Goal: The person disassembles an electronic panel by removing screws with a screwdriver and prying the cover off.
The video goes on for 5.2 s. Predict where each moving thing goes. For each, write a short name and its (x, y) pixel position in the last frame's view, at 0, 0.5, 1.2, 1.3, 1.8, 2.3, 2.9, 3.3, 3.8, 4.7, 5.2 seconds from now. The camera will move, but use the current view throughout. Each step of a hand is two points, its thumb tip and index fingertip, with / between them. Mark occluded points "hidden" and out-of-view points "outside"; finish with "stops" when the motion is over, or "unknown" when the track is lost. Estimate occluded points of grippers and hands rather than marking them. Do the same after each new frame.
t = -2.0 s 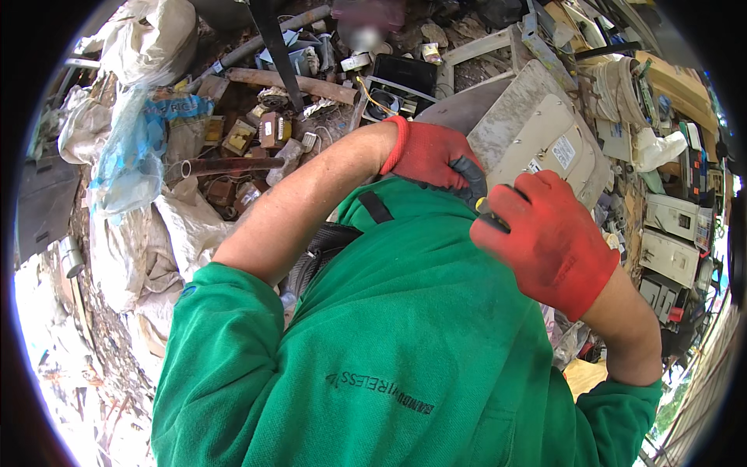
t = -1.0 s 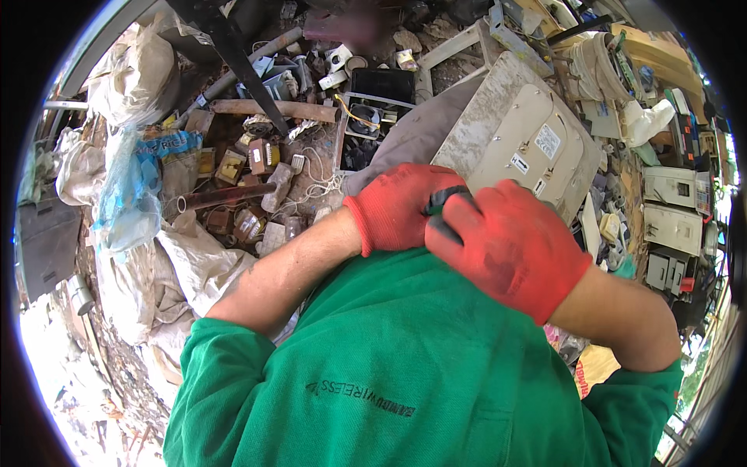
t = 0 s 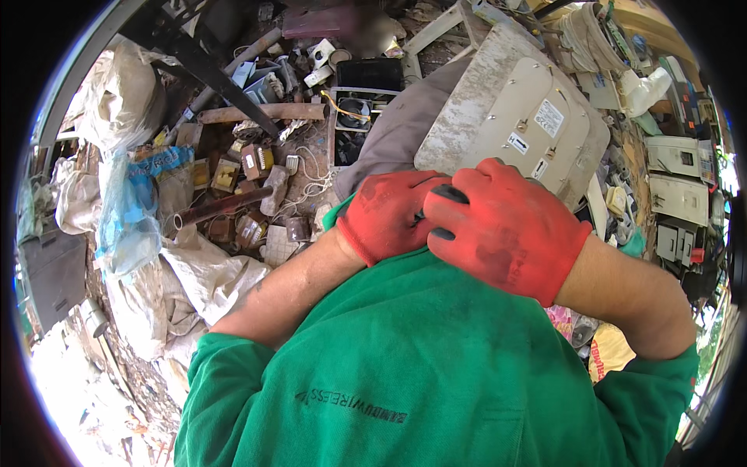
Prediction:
beige square electronic panel: (521, 126) (521, 126) (574, 118) (593, 143) (531, 96) (578, 82) (557, 89) (515, 116) (521, 122) (537, 127) (595, 47)
yellow and black screwdriver: hidden hidden (565, 164) (559, 157) (525, 123) (550, 160) (606, 123) (609, 131) (612, 143) (614, 149) (605, 138)
left hand: (445, 222)/(458, 197) (435, 91)/(433, 72) (627, 70)/(614, 63) (643, 164)/(617, 84) (521, 97)/(523, 60) (551, 44)/(566, 26) (547, 52)/(561, 50) (504, 108)/(511, 75) (502, 136)/(516, 113) (534, 114)/(529, 102) (591, 1)/outside
right hand: (464, 245)/(457, 239) (521, 225)/(510, 203) (554, 191)/(557, 170) (538, 178)/(542, 156) (514, 131)/(526, 119) (538, 185)/(547, 162) (603, 140)/(606, 124) (608, 139)/(601, 129) (610, 150)/(605, 140) (612, 153)/(608, 145) (607, 151)/(602, 137)

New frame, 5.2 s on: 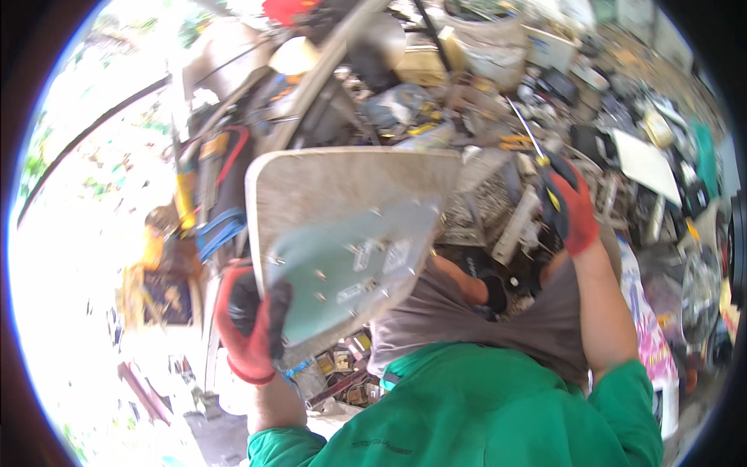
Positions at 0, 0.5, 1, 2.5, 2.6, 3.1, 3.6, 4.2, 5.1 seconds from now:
beige square electronic panel: (348, 239) (326, 312) (332, 308) (328, 312) (328, 315) (333, 306) (331, 304) (333, 306) (331, 314)
yellow and black screwdriver: (542, 160) (445, 295) (421, 304) (404, 311) (410, 311) (426, 310) (416, 295) (445, 302) (443, 294)
left hand: (280, 286)/(272, 271) (291, 334)/(284, 324) (321, 282)/(312, 230) (347, 272)/(348, 232) (348, 274)/(352, 233) (363, 269)/(370, 228) (362, 264)/(369, 224) (361, 288)/(390, 247) (357, 269)/(389, 226)
right hand: (552, 174)/(542, 158) (464, 328)/(448, 279) (443, 329)/(428, 287) (423, 328)/(402, 294) (429, 325)/(408, 298) (446, 302)/(423, 313) (453, 325)/(424, 291) (464, 321)/(439, 290) (451, 323)/(447, 288)

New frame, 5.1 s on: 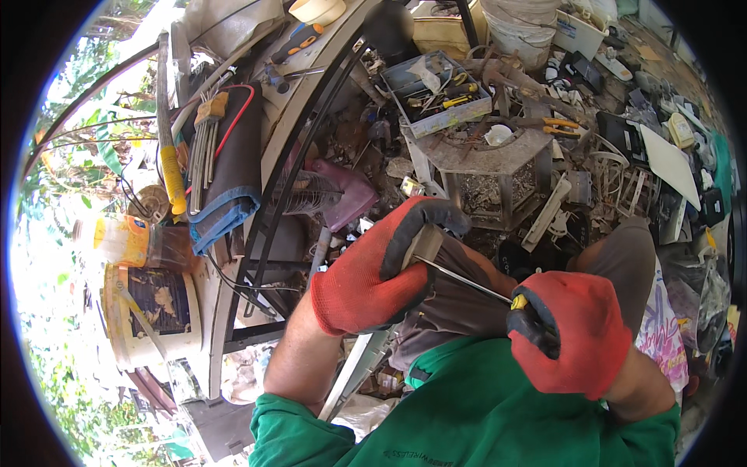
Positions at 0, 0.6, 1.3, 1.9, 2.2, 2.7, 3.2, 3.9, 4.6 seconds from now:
beige square electronic panel: (377, 330) (369, 337) (354, 337) (350, 328) (350, 330) (353, 327) (352, 330) (359, 333) (362, 331)
yellow and black screwdriver: (516, 304) (517, 302) (510, 285) (503, 281) (512, 273) (506, 272) (508, 276) (515, 282) (503, 281)
left hand: (410, 270)/(455, 216) (425, 272)/(444, 253) (413, 273)/(426, 250) (412, 268)/(421, 242) (418, 268)/(424, 241) (409, 259)/(421, 232) (410, 260)/(427, 222) (413, 265)/(442, 219) (412, 261)/(445, 214)
right hand: (522, 336)/(524, 297) (535, 317)/(540, 274) (560, 321)/(557, 281) (549, 318)/(546, 282) (566, 307)/(565, 266) (559, 306)/(554, 258) (548, 314)/(538, 267) (535, 307)/(528, 266) (519, 310)/(521, 274)

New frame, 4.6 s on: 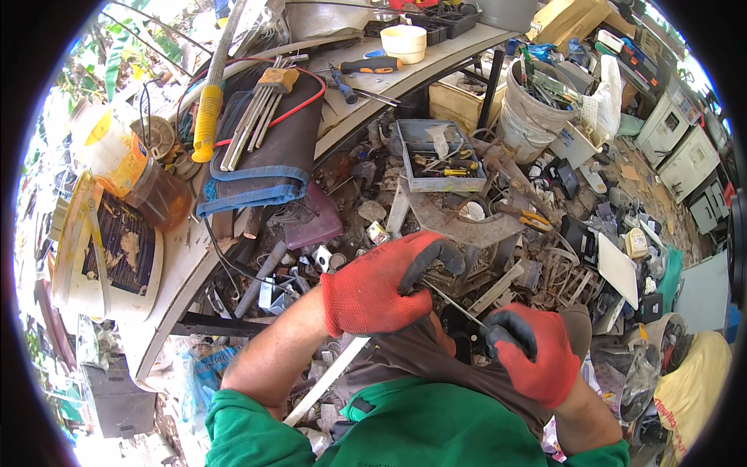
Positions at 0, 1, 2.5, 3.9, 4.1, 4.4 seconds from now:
beige square electronic panel: (354, 347) (347, 354) (312, 381) (332, 306) (349, 308) (355, 308)
yellow and black screwdriver: (484, 327) (490, 332) (426, 255) (408, 274) (408, 278) (408, 281)
left hand: (419, 293)/(457, 263) (405, 286)/(427, 239) (402, 293)/(415, 274) (353, 254)/(353, 237) (352, 263)/(360, 248) (347, 265)/(351, 259)
right hand: (493, 351)/(500, 323) (502, 358)/(510, 334) (414, 284)/(412, 249) (397, 295)/(403, 263) (398, 299)/(402, 266) (398, 302)/(403, 268)

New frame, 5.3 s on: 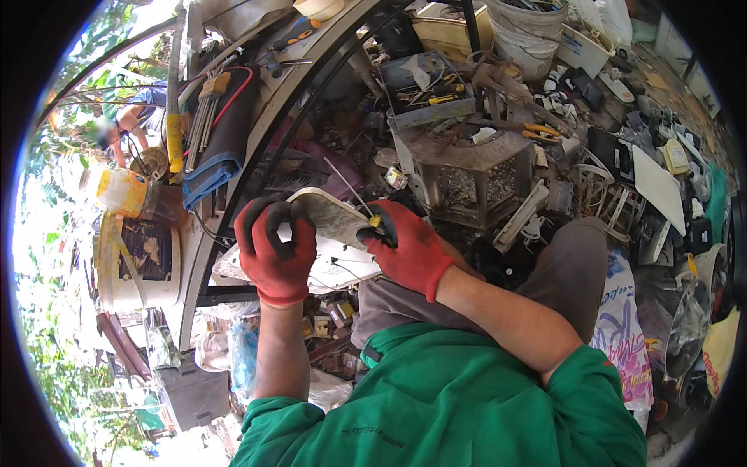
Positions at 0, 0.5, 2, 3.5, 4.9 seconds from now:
beige square electronic panel: (327, 243) (327, 245) (311, 253) (337, 230) (337, 241)
yellow and black screwdriver: (375, 219) (371, 222) (404, 214) (388, 253) (400, 265)
left hand: (293, 207)/(285, 204) (287, 215)/(280, 211) (180, 245)/(172, 238) (302, 240)/(290, 204) (330, 209)/(320, 190)
right hand: (366, 240)/(372, 206) (364, 241)/(369, 207) (392, 236)/(389, 209) (402, 277)/(390, 230) (416, 292)/(407, 250)

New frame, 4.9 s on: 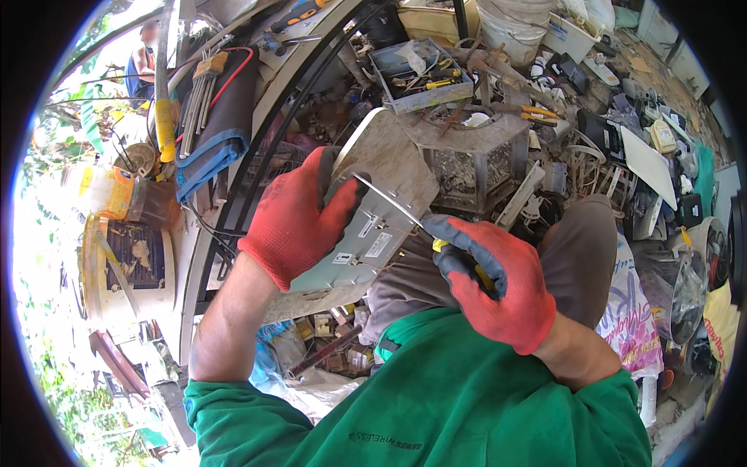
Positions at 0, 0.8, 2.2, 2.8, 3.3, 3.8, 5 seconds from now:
beige square electronic panel: (360, 224) (368, 219) (376, 200) (383, 196) (376, 202) (365, 212) (367, 214)
yellow and black screwdriver: (438, 244) (446, 249) (456, 253) (467, 235) (455, 222) (445, 203) (454, 201)
left hand: (352, 189)/(337, 170) (366, 201)/(351, 176) (374, 201)/(356, 186) (376, 194)/(364, 173) (380, 186)/(376, 136) (362, 187)/(376, 161) (374, 177)/(366, 116)
right hand: (455, 272)/(446, 227) (465, 273)/(441, 237) (472, 277)/(455, 239) (469, 267)/(475, 237) (469, 248)/(470, 214) (500, 240)/(482, 224) (498, 247)/(496, 199)

